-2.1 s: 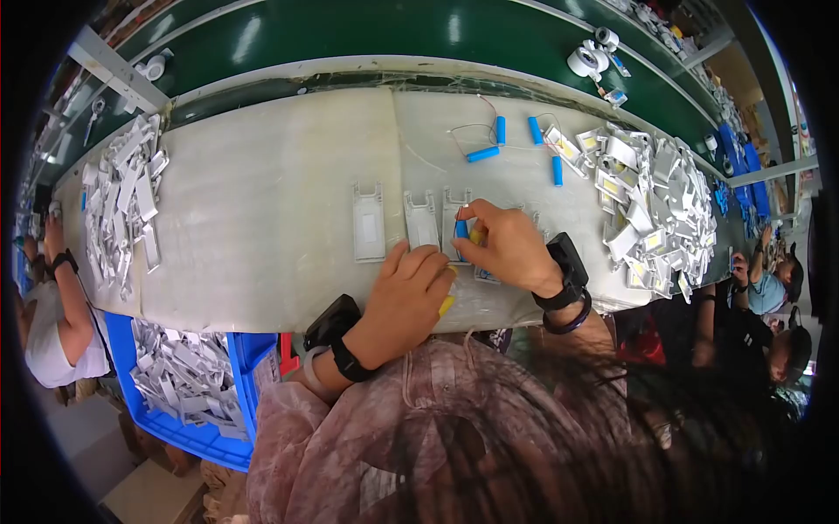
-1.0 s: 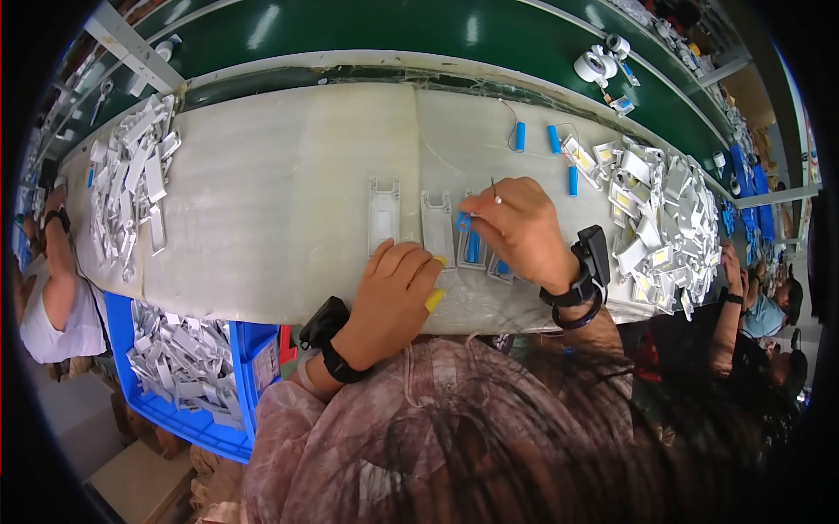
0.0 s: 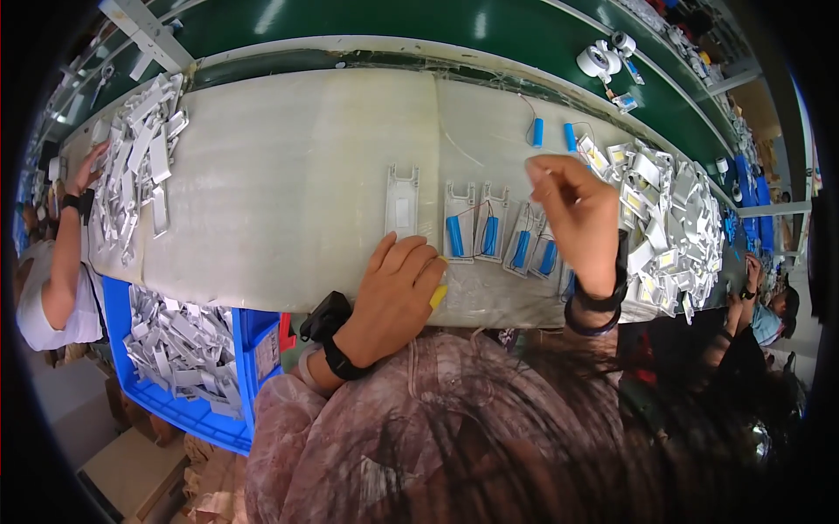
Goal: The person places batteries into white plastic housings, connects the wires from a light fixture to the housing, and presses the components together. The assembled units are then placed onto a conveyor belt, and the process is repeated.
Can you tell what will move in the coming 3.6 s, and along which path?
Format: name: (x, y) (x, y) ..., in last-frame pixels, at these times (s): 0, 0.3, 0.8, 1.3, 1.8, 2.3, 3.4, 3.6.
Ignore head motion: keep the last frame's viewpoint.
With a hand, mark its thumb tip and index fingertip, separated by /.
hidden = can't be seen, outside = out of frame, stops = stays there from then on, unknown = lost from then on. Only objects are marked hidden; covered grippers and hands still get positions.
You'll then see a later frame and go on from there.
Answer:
blue battery with wires: (455, 236) (455, 236) (455, 236) (455, 236) (455, 236) (514, 245) hidden hidden
blue battery with wires: (537, 132) (535, 133) (416, 218) (405, 227) (403, 223) (480, 224) hidden hidden
batch of white plastic housings: (492, 232) (492, 232) (492, 232) (492, 232) (492, 232) (525, 235) (510, 220) (512, 232)
left hand: (433, 291)/(442, 263) (418, 287)/(430, 256) (409, 288)/(409, 257) (405, 291)/(410, 255) (362, 264)/(349, 226) (481, 230)/(459, 176) (486, 203)/(483, 177) (483, 187)/(484, 167)
right hand: (534, 178)/(533, 166) (530, 129)/(546, 126) (414, 205)/(415, 193) (398, 215)/(407, 200) (588, 227)/(595, 236) (543, 234)/(570, 217) (499, 237)/(538, 204) (506, 249)/(534, 198)

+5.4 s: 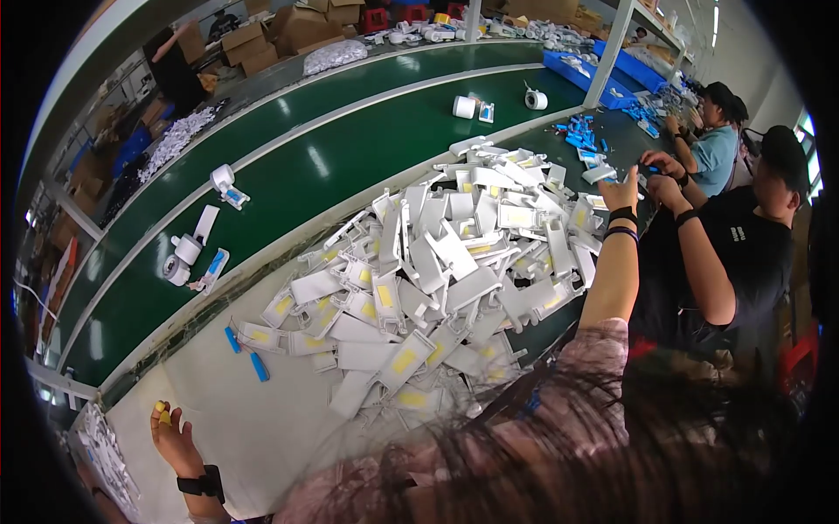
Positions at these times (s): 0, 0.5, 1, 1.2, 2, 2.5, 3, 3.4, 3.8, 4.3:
batch of white plastic housings: (600, 172) (618, 207) (618, 207) (618, 207) (618, 207) (618, 207) hidden hidden hidden hidden
white light fixture with wired housing: (181, 271) (181, 271) (181, 271) (181, 271) (181, 271) (181, 271) (181, 271) (181, 271) (137, 308) (142, 416)
left hand: (161, 412)/(159, 401) (173, 405)/(169, 390) (283, 448)/(277, 418) (309, 464)/(300, 429) (301, 473)/(301, 446) (314, 460)/(297, 430) (248, 478)/(251, 460) (198, 451)/(204, 437) (183, 440)/(188, 427) (173, 419)/(184, 411)
right hand: (611, 166)/(618, 164) (651, 198)/(636, 188) (511, 384)/(508, 378) (498, 375)/(504, 377) (470, 359)/(474, 361) (545, 374)/(545, 372) (416, 296)/(423, 282) (207, 295)/(189, 285) (189, 307)/(189, 298) (199, 447)/(181, 423)

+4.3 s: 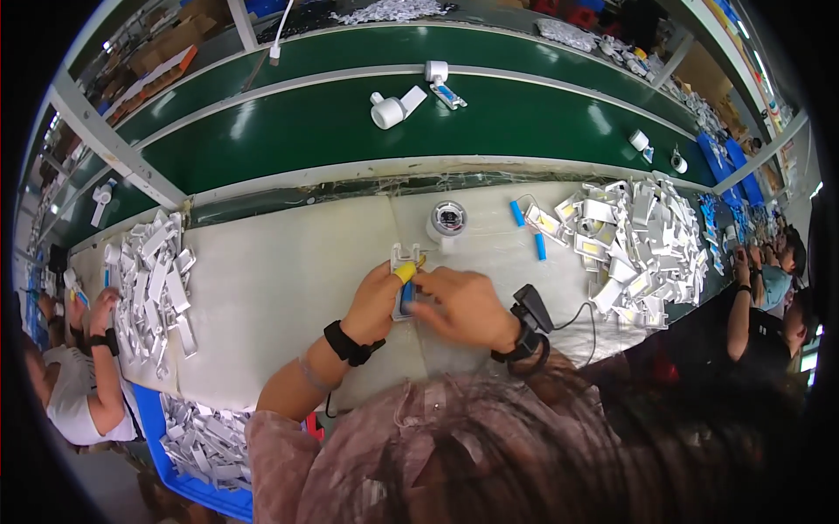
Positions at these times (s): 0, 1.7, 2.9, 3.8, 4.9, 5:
white light fixture with wired housing: (435, 242) (442, 280) (442, 291) (443, 272) (397, 119) (397, 119)
white light fixture with wired housing: (392, 110) (392, 110) (392, 110) (392, 110) (376, 186) (385, 196)
left hand: (406, 262)/(421, 258) (436, 298)/(441, 276) (448, 308)/(446, 276) (415, 275)/(412, 249) (389, 283)/(391, 264) (386, 282)/(384, 260)
right hand: (427, 304)/(420, 270) (458, 293)/(459, 287) (459, 295)/(459, 289) (452, 238)/(455, 234) (390, 202)/(371, 170) (399, 216)/(378, 183)

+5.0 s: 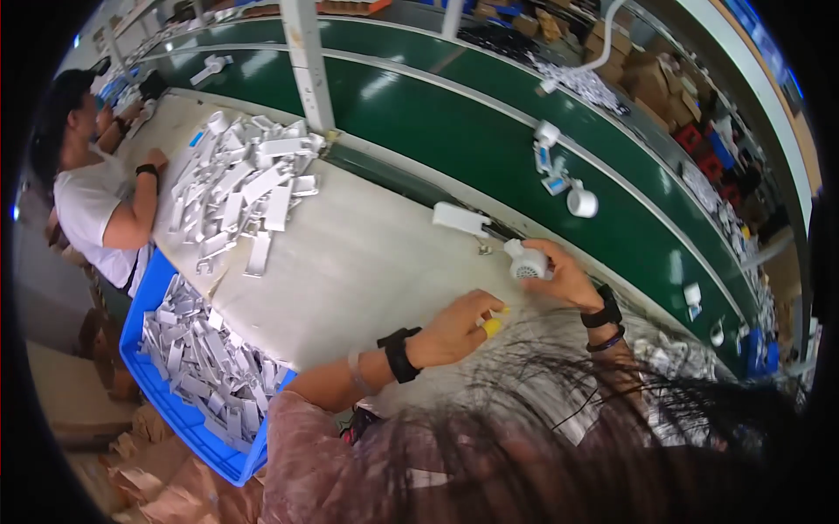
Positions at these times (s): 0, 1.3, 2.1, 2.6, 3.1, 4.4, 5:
white light fixture with wired housing: (516, 253) (569, 361) (609, 395) (575, 432) (544, 422) (553, 355) (555, 359)
left hand: (493, 331)/(503, 312) (527, 348)/(538, 320) (542, 401)/(554, 364) (528, 432)/(540, 411) (523, 427)/(528, 409) (524, 368)/(537, 344) (534, 375)/(545, 341)
right hand: (526, 279)/(526, 242) (558, 345)/(565, 337) (584, 400)/(593, 394) (537, 463)/(545, 450) (487, 461)/(496, 450) (540, 365)/(547, 360) (543, 365)/(548, 362)

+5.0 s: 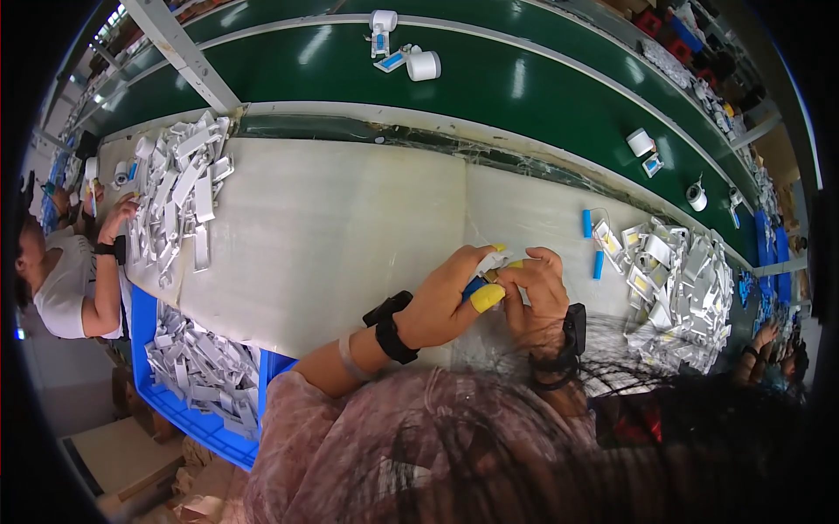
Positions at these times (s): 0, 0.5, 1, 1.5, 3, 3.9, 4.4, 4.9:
white light fixture with wired housing: (417, 64) (417, 64) (417, 64) (391, 62) (335, 58) stops
white light fixture with wired housing: (494, 271) (493, 268) (475, 155) (408, 60) stops
white light fixture with wired housing: (383, 28) (383, 28) (383, 28) (383, 28) (352, 101) (491, 276) (508, 293) (507, 259)
left hand: (491, 293)/(495, 250) (483, 287)/(491, 254) (466, 243)/(454, 195) (455, 249)/(451, 207) (394, 233)/(388, 196) (506, 312)/(530, 282) (514, 270)/(519, 239) (505, 271)/(513, 250)
right hand: (501, 279)/(503, 274) (499, 279)/(500, 277) (519, 129)/(520, 125) (394, 62)/(403, 42) (337, 132)/(334, 125) (542, 296)/(529, 276) (528, 299)/(519, 296) (533, 299)/(534, 295)

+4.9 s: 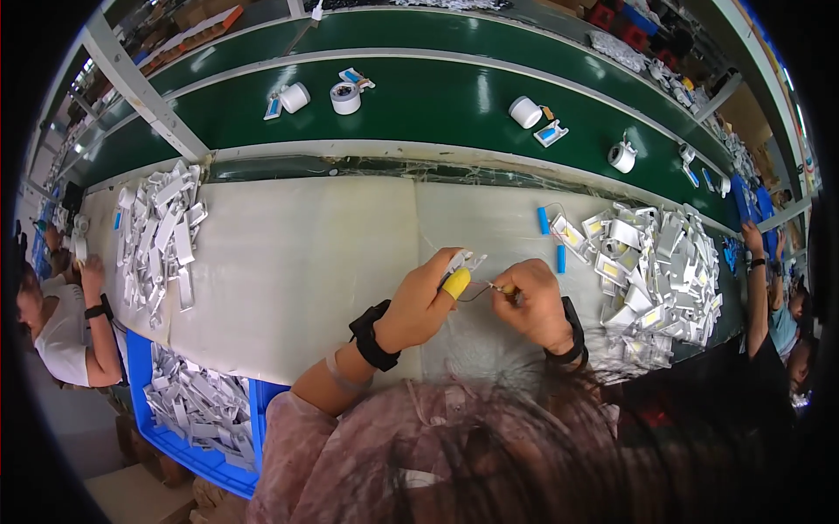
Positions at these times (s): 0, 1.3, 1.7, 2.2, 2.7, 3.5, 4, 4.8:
white light fixture with wired housing: (472, 269) (474, 285) (477, 287) (478, 288) (478, 291) (438, 297) (395, 112) (380, 85)
white light fixture with wired housing: (531, 117) (531, 117) (531, 117) (531, 117) (531, 117) (531, 117) (531, 117) (440, 110)
left hand: (458, 278)/(464, 257) (476, 310)/(478, 276) (475, 302)/(479, 270) (474, 300)/(478, 269) (472, 304)/(478, 275) (412, 261)/(436, 261) (375, 68)/(389, 79) (409, 147)/(410, 126)
right hand: (494, 302)/(494, 297) (486, 294)/(492, 290) (488, 294)/(491, 290) (487, 294)/(488, 289) (486, 299)/(486, 295) (620, 354)/(621, 327) (676, 135)/(684, 134) (462, 108)/(462, 92)

